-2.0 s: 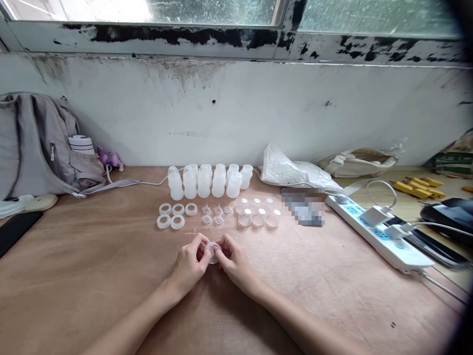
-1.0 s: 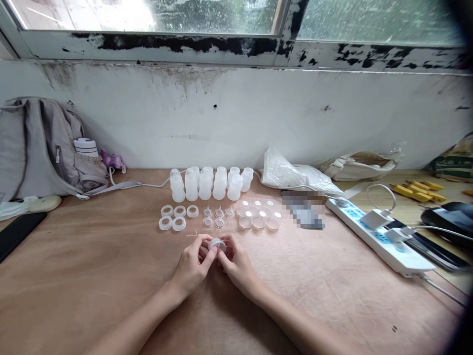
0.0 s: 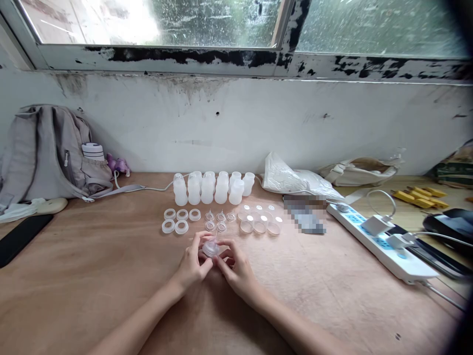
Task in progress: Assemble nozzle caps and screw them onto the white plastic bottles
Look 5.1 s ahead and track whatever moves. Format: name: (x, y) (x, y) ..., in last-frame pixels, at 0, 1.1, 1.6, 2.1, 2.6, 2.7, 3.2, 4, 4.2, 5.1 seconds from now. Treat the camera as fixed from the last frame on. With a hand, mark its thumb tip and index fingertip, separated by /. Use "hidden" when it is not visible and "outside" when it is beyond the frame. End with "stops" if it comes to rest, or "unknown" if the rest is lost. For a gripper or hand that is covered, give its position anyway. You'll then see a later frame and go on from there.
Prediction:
white screw ring with clear nozzle: (211, 248) (206, 241) (208, 244) (214, 249) (206, 238) (206, 238) (210, 241) (209, 241) (206, 241) (215, 229)
white plastic bottle: (236, 192) (237, 195) (238, 233) (231, 243) (228, 243) (226, 245) (229, 245) (228, 249) (224, 258) (218, 259)
left hand: (212, 257)/(212, 236) (205, 239)/(204, 236) (205, 237)/(206, 239) (209, 241)/(212, 246) (201, 235)/(206, 236) (201, 235)/(205, 235) (208, 239)/(205, 238) (207, 238)/(206, 238) (203, 234)/(207, 234) (220, 251)/(223, 246)
right hand: (217, 256)/(215, 245) (241, 193)/(241, 192) (251, 216)/(250, 220) (226, 247)/(240, 221) (228, 252)/(229, 232) (228, 254)/(225, 234) (234, 252)/(225, 233) (227, 260)/(223, 237) (219, 266)/(217, 247) (235, 238)/(228, 233)

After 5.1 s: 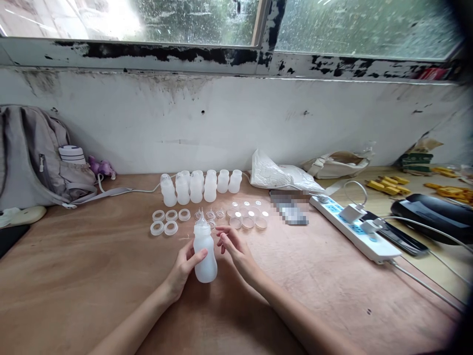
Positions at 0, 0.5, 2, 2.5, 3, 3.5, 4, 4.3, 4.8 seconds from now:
white screw ring with clear nozzle: (202, 228) (220, 237) (221, 245) (221, 244) (220, 245) (223, 252) (217, 245) stops
white plastic bottle: (205, 257) (208, 263) (197, 254) (197, 254) (196, 254) (198, 258) (193, 252) stops
left hand: (207, 249)/(211, 243) (213, 258)/(218, 243) (198, 245)/(203, 245) (197, 245)/(202, 245) (197, 246)/(201, 246) (200, 253)/(202, 250) (196, 247)/(198, 245) stops
right hand: (222, 235)/(216, 231) (223, 235)/(221, 237) (226, 253)/(221, 237) (226, 255)/(219, 234) (225, 255)/(218, 238) (226, 235)/(232, 259) (225, 244)/(225, 243) (225, 236)/(230, 250) (226, 238)/(228, 244)

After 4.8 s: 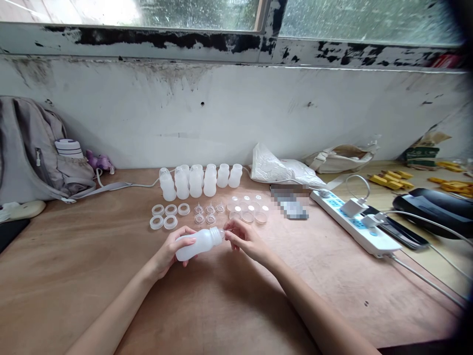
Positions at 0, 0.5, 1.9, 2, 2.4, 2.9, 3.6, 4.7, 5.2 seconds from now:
white screw ring with clear nozzle: (217, 236) (220, 238) (208, 228) (207, 228) (201, 220) (207, 222) (213, 228) (220, 238) (227, 257)
white plastic bottle: (194, 246) (198, 253) (201, 260) (201, 257) (194, 237) (195, 235) (197, 239) (200, 245) (205, 259)
clear dome cover: (235, 214) (235, 214) (235, 214) (235, 214) (235, 214) (235, 214) (234, 216) (229, 235) (239, 257)
left hand: (196, 239)/(199, 238) (201, 240)/(208, 250) (209, 263)/(215, 256) (210, 263)/(212, 257) (199, 248)/(193, 228) (201, 242)/(192, 225) (203, 247)/(199, 231) (205, 256)/(204, 238) (209, 272)/(211, 251)
right hand: (225, 232)/(228, 237) (228, 228)/(234, 237) (198, 231)/(198, 227) (198, 230)/(199, 227) (187, 223)/(191, 221) (230, 219)/(226, 209) (244, 211)/(240, 210) (233, 225)/(232, 228) (228, 228)/(222, 246)

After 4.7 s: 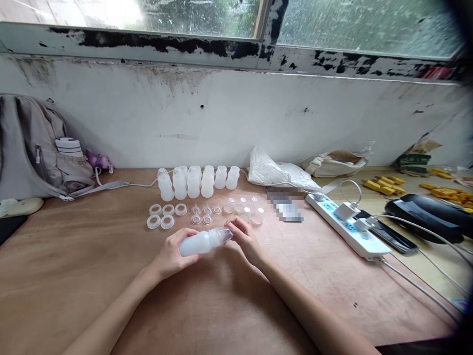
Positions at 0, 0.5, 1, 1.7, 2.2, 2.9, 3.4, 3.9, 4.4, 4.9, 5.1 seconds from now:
white screw ring with clear nozzle: (215, 238) (221, 257) (223, 262) (225, 262) (223, 257) (236, 183) (220, 175) stops
white plastic bottle: (196, 245) (200, 258) (201, 263) (203, 264) (203, 259) (228, 197) (219, 186) stops
clear dome cover: (224, 235) (232, 256) (234, 261) (234, 262) (233, 257) (241, 176) (221, 169) stops
white screw ring: (168, 222) (168, 222) (168, 222) (168, 222) (168, 222) (168, 222) (166, 223) (166, 223) (189, 242) (196, 240) (205, 246)
clear silicone nozzle: (217, 209) (217, 209) (217, 209) (217, 209) (217, 209) (217, 209) (217, 209) (217, 209) (218, 210) (215, 229) (214, 239)
left hand: (200, 255)/(199, 238) (203, 271)/(206, 250) (206, 276)/(205, 256) (208, 278)/(207, 257) (208, 272)/(208, 252) (180, 229)/(179, 213) (169, 225)/(172, 215) (170, 227)/(172, 219) (189, 246)/(195, 242) (197, 247)/(201, 230) (203, 253)/(205, 237)
right hand: (228, 225)/(227, 228) (223, 228)/(217, 246) (221, 239)/(220, 252) (221, 242)/(221, 253) (225, 230)/(220, 240) (240, 180)/(242, 171) (221, 174)/(223, 167) (223, 180)/(226, 169) (219, 212)/(219, 204) (217, 230)/(216, 223) (214, 242)/(211, 235)

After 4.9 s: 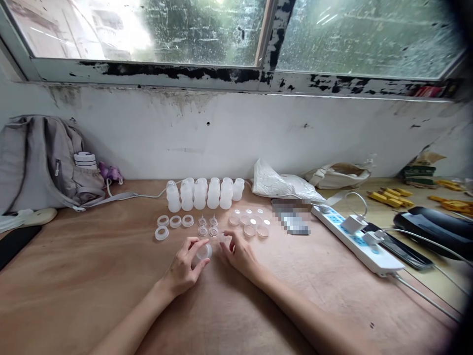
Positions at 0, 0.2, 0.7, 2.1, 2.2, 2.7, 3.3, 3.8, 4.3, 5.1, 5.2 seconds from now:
white screw ring: (205, 252) (214, 259) (211, 259) (213, 260) (213, 259) (212, 263) (216, 264) (215, 272) (215, 258) stops
clear silicone nozzle: (223, 242) (222, 252) (217, 263) (213, 264) (213, 263) (212, 265) (216, 268) (215, 274) (215, 261) stops
left hand: (206, 259)/(210, 242) (212, 266)/(214, 249) (210, 267)/(211, 254) (211, 264)/(212, 258) (211, 266)/(212, 258) (210, 268)/(210, 262) (216, 263)/(212, 263) (214, 263)/(210, 269) (215, 263)/(214, 257) (210, 265)/(212, 258) (211, 265)/(212, 258)
right hand: (225, 243)/(224, 235) (223, 254)/(219, 248) (222, 273)/(215, 251) (216, 264)/(213, 254) (217, 264)/(213, 254) (217, 266)/(215, 264) (216, 264)/(214, 262) (215, 264)/(217, 271) (216, 261)/(217, 258) stops

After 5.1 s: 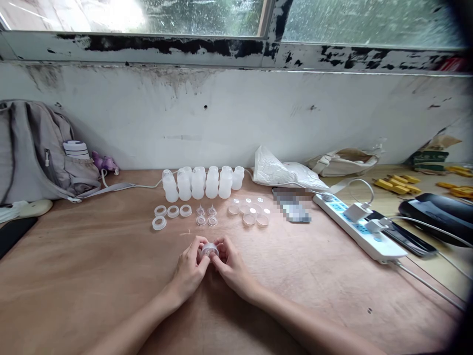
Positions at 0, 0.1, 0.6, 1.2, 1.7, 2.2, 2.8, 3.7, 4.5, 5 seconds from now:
white screw ring: (209, 249) (209, 249) (211, 259) (211, 248) (210, 251) (210, 257) (200, 253) (201, 242) (195, 231) (199, 233)
clear silicone nozzle: (209, 251) (209, 251) (211, 260) (211, 251) (210, 252) (210, 258) (202, 248) (201, 241) (191, 229) (194, 232)
white plastic bottle: (237, 178) (237, 178) (237, 178) (237, 178) (237, 178) (237, 178) (237, 178) (237, 178) (248, 184) (216, 240)
left hand: (207, 255)/(209, 248) (207, 255)/(209, 248) (210, 253)/(208, 257) (209, 255)/(211, 246) (206, 256)/(209, 250) (208, 254)/(208, 255) (199, 250)/(199, 248) (203, 244)/(206, 236) (190, 231)/(192, 228) (194, 231)/(201, 232)
right hand: (210, 252)/(213, 249) (210, 252)/(213, 249) (211, 251)/(215, 256) (213, 249)/(214, 246) (213, 255)/(215, 253) (213, 253)/(215, 256) (214, 249)/(210, 241) (229, 197)/(226, 195) (246, 184)/(260, 171) (212, 248)/(211, 229)

